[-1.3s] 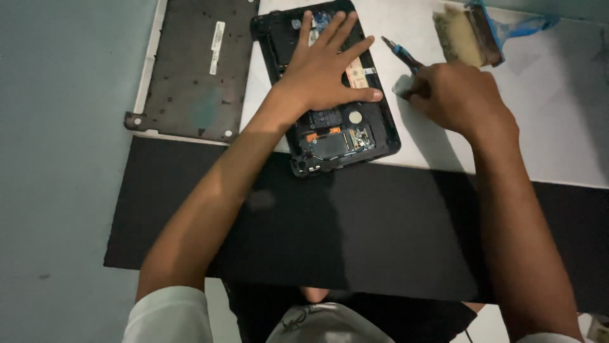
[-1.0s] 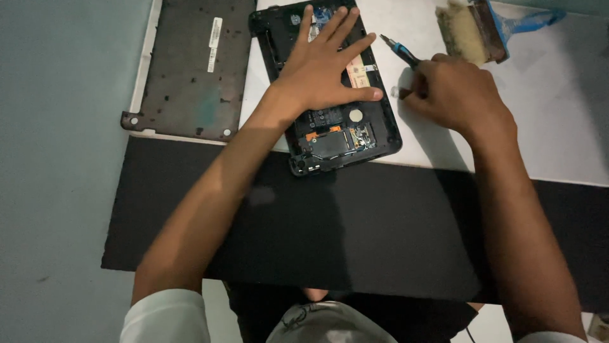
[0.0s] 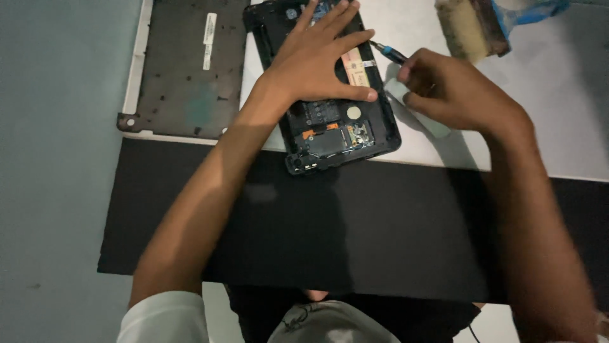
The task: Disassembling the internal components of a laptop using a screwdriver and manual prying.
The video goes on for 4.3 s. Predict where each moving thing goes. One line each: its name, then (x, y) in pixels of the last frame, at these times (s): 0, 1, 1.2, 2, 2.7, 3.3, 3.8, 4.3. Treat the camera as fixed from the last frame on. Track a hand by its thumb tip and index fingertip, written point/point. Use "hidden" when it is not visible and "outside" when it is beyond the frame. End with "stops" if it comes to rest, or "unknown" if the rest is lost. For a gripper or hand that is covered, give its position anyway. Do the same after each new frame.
black opened laptop chassis: (324, 84) (325, 84) (326, 85) (327, 82) (328, 86) (337, 89) (330, 83) (354, 86)
flat white prying tool: (413, 106) (373, 89) (377, 90) (390, 78) (344, 157) (353, 163) (367, 138) (428, 74)
left hand: (375, 101)/(375, 28) (370, 68)/(373, 29) (369, 65)/(373, 28) (355, 55)/outside (359, 69)/outside (365, 68)/(348, 1) (342, 26)/outside (328, 20)/outside
right hand: (409, 98)/(402, 84) (380, 85)/(387, 95) (385, 88)/(384, 96) (382, 85)/(398, 84) (350, 173)/(348, 158) (360, 177)/(350, 157) (380, 164)/(370, 146) (392, 104)/(427, 89)

